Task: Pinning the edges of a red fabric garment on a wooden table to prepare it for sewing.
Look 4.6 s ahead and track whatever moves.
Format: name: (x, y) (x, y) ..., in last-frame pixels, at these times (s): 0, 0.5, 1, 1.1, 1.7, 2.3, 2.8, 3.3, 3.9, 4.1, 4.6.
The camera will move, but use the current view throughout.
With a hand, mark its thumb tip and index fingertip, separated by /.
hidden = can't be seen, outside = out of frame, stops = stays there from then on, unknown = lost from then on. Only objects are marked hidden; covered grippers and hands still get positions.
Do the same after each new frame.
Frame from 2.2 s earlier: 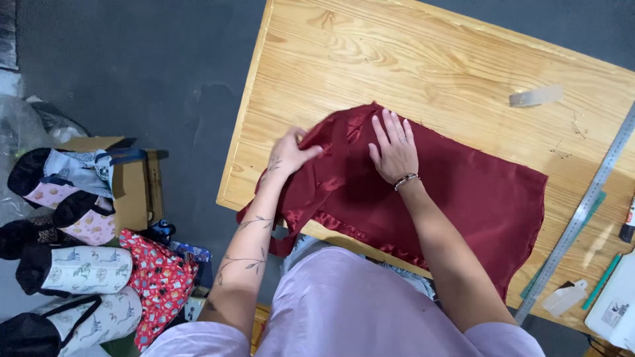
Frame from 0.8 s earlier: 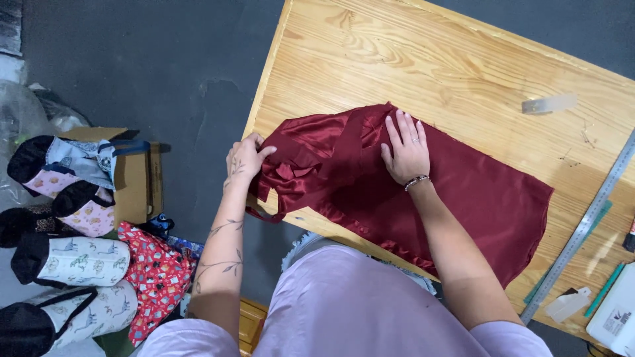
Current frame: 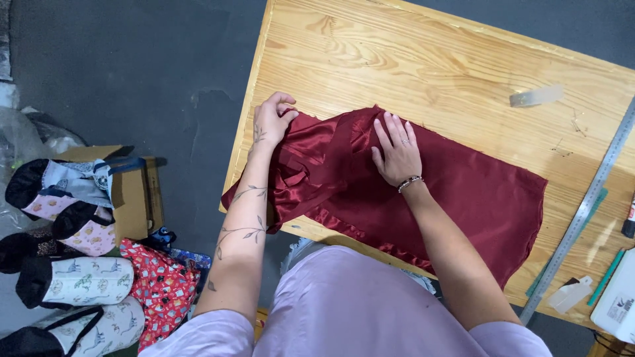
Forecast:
left hand: (295, 114)/(294, 102) (317, 159)/(311, 139) (287, 115)/(284, 112) (282, 108)/(279, 103) (304, 123)/(299, 111) (319, 130)/(315, 128) (304, 126)/(296, 116) (299, 119)/(284, 107) (260, 224)/(254, 214) (247, 186)/(239, 175) (250, 143)/(244, 140)

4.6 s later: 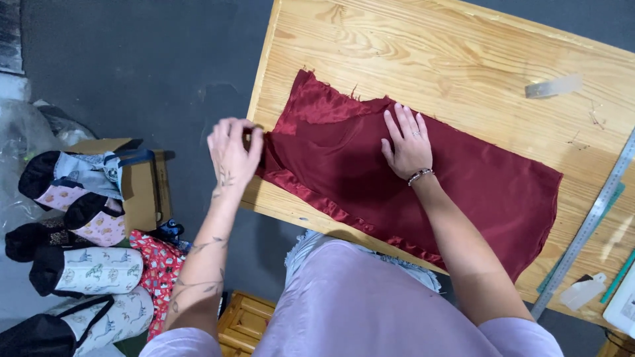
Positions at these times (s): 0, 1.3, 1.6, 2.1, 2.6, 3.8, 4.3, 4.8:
left hand: (259, 133)/(253, 130) (308, 161)/(297, 139) (338, 144)/(339, 138) (312, 121)/(311, 116) (308, 117)/(306, 112) (468, 178)/(477, 146) (417, 147)/(424, 110) (462, 176)/(480, 146)
right hand: (382, 138)/(385, 112) (383, 144)/(386, 116) (399, 166)/(399, 148) (449, 196)/(460, 182) (462, 204)/(476, 191) (497, 173)/(532, 161) (498, 172)/(533, 159) (476, 161)/(509, 146)

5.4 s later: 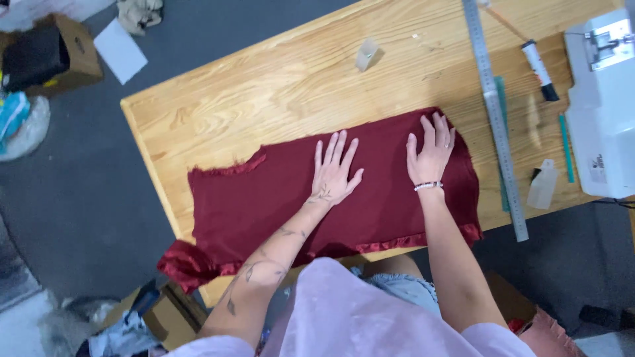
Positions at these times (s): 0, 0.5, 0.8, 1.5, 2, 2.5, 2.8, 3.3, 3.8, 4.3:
dark red satin garment: (322, 196) (327, 194) (334, 189) (337, 190) (333, 193) (336, 192) stops
left hand: (362, 170)/(357, 140) (401, 120)/(403, 115) (399, 122)/(402, 117) (393, 145)/(390, 122) (388, 130)/(388, 116) (385, 126)/(385, 124) (387, 122)/(387, 119) (382, 132)/(380, 138) (378, 128)/(377, 125) (372, 124)/(372, 120)
right hand: (411, 134)/(423, 117) (429, 115)/(431, 108) (428, 114)/(434, 102) (403, 132)/(402, 113) (405, 120)/(406, 110) (412, 116)/(411, 116) (411, 124)/(413, 116) (432, 134)/(426, 128) (431, 119)/(431, 114) (433, 117)/(453, 102)

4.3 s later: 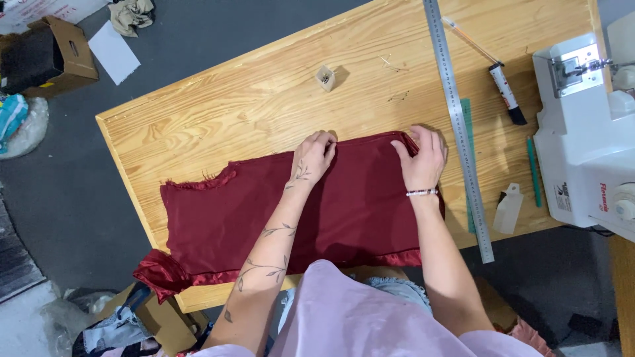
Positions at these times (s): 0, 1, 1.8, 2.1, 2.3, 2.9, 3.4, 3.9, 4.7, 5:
dark red satin garment: (294, 211) (289, 211) (291, 212) (290, 211) (289, 212) (284, 215) stops
left hand: (334, 147)/(334, 143) (345, 146)/(343, 141) (364, 138)/(365, 133) (328, 148)/(329, 144) (291, 158)/(287, 153) (240, 163)/(237, 163) (240, 161)/(238, 162) (239, 172)/(244, 168) (244, 192)/(211, 182) (245, 171)/(231, 163)
right hand: (394, 143)/(411, 130) (374, 154)/(379, 134) (369, 155)/(375, 132) (363, 160)/(369, 134) stops

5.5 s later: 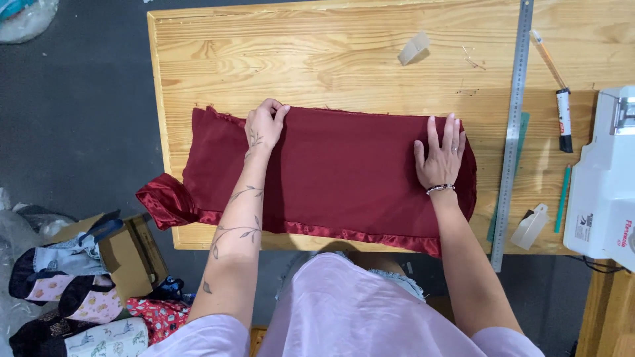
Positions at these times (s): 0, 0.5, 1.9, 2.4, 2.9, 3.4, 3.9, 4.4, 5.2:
dark red satin garment: (319, 174) (318, 173) (330, 176) (330, 173) (335, 173) (333, 170) (321, 173) stops
left hand: (287, 108)/(282, 111) (290, 106)/(283, 109) (454, 146)/(467, 135) (453, 150)/(466, 137) (453, 149)/(466, 137) (449, 152)/(454, 142) (428, 153)/(439, 132) (321, 139)/(303, 109) (246, 127)/(238, 116)
right hand: (417, 141)/(432, 117) (417, 141)/(431, 116) (472, 153)/(476, 143) (460, 152)/(470, 148) (469, 151)/(477, 148) (463, 146)/(466, 129) (434, 142)/(448, 117) (425, 142)/(438, 117) (396, 142)/(402, 115)

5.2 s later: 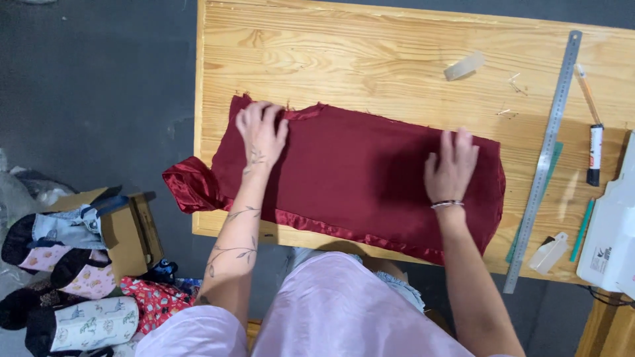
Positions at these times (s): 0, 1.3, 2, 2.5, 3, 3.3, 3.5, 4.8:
small sewing pin: hidden hidden (510, 118) (523, 120) (488, 160) (487, 160) (488, 160) (477, 158)
left hand: (285, 122)/(280, 109) (466, 173)/(473, 157) (491, 182)/(492, 144) (487, 180)/(485, 161) (483, 176)/(482, 168) (480, 170)/(481, 162) (478, 166)/(481, 159) (473, 168)/(476, 154)
right hand: (432, 155)/(445, 130) (506, 123)/(516, 112) (508, 119)/(516, 117) (524, 124)/(531, 121) (493, 161)/(491, 157) (490, 162)/(490, 157) (491, 163)/(491, 159) (481, 159)/(481, 158)

